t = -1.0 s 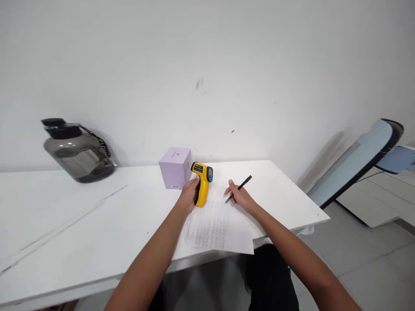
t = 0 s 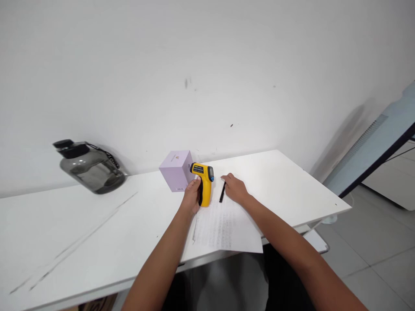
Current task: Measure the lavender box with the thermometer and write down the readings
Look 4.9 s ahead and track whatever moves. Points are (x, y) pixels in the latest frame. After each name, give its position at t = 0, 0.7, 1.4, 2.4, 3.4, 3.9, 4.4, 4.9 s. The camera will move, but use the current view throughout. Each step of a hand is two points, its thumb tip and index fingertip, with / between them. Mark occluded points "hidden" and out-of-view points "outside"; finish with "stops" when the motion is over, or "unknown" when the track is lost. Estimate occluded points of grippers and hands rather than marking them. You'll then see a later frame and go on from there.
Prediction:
yellow infrared thermometer: hidden (212, 179) (222, 176) (221, 178) (231, 166) (231, 166) (230, 167) (208, 177)
lavender box: (176, 170) (176, 170) (178, 169) (200, 172) hidden hidden hidden (184, 170)
right hand: (228, 183)/(221, 178) (210, 188)/(208, 184) (215, 186)/(216, 180) (217, 188)/(219, 186) (226, 175)/(228, 170) (226, 175)/(228, 169) (225, 177)/(228, 168) (212, 195)/(212, 176)

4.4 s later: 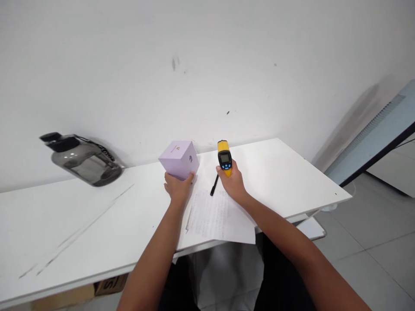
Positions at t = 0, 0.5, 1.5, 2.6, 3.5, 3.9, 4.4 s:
yellow infrared thermometer: (224, 157) (201, 168) (200, 165) (208, 166) (201, 163) (197, 163) (196, 161)
black pen: (214, 185) (212, 184) (209, 183) (236, 196) stops
right hand: (218, 168)/(222, 159) (206, 187)/(206, 168) (225, 176)/(224, 179) (227, 188)/(230, 202) (227, 196)/(231, 206) (227, 193)/(232, 204) (228, 192)/(233, 203)

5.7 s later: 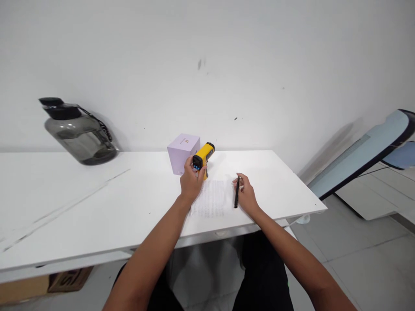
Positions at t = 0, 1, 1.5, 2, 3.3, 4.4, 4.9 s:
yellow infrared thermometer: (204, 157) (213, 159) (222, 163) (214, 166) (215, 167) (217, 162) (216, 162)
black pen: (237, 192) (231, 169) stops
lavender box: (184, 153) (184, 153) (185, 153) hidden (194, 155) (191, 155) (191, 155)
left hand: (205, 167)/(191, 157) (209, 175)/(203, 162) (195, 167)/(172, 159) unknown
right hand: (235, 183)/(235, 175) (202, 174)/(207, 163) (213, 165)/(216, 164) (206, 172)/(215, 162) (209, 172)/(215, 161) (211, 172)/(223, 156) (211, 172)/(221, 156)

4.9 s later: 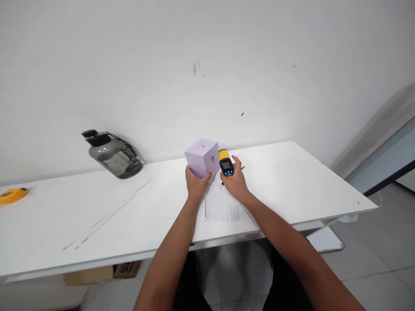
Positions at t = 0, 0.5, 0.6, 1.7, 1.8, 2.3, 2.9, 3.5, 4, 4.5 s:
right hand: (221, 174)/(231, 156) (222, 175)/(231, 156) (222, 175)/(231, 156) (221, 175)/(230, 156) (221, 175)/(230, 157) (221, 176)/(229, 157) (220, 175)/(230, 156) (223, 169)/(229, 160) (218, 174)/(225, 172) (213, 179)/(221, 173)

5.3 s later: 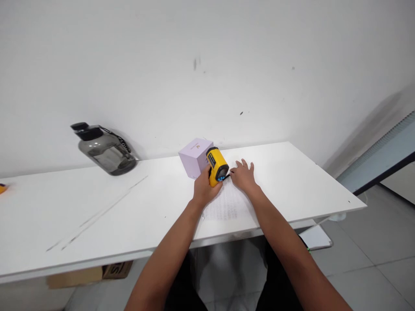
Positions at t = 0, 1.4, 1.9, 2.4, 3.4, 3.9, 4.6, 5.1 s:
black pen: (228, 175) (256, 194) (253, 194) (253, 193) (255, 194) (254, 194) (232, 176) (230, 176)
left hand: (219, 181)/(211, 164) (222, 178)/(214, 166) (222, 178)/(214, 166) (222, 178)/(214, 165) (225, 178)/(214, 166) (226, 178)/(215, 166) (228, 179)/(217, 165) (231, 185)/(215, 163)
right hand: (233, 173)/(230, 171) (236, 191)/(244, 203) (236, 193)/(246, 202) (237, 193)/(247, 201) (238, 193)/(248, 201) (238, 192)/(249, 201) (241, 173)/(236, 164) (223, 184)/(215, 176)

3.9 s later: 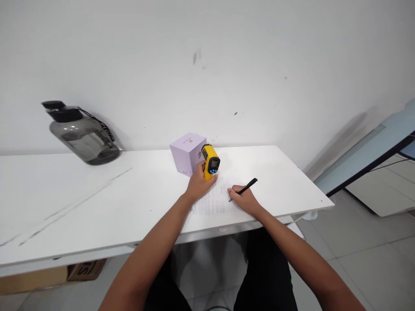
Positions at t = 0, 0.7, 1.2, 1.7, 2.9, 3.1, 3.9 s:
yellow infrared thermometer: (210, 162) (214, 162) (216, 163) (224, 158) (214, 165) (224, 159) (235, 156)
black pen: (244, 189) (223, 173) (222, 172) (220, 169) stops
left hand: (216, 175)/(206, 162) (219, 176)/(208, 162) (221, 182)/(207, 159) (198, 165)/(181, 153) (193, 161)/(176, 156) (191, 159)/(174, 156) (194, 162)/(169, 155)
right hand: (227, 189)/(237, 198) (231, 172)/(226, 163) (213, 180)/(206, 172) (219, 159)/(214, 156) (206, 170)/(208, 169) (218, 161)/(223, 156) (231, 165)/(230, 156)

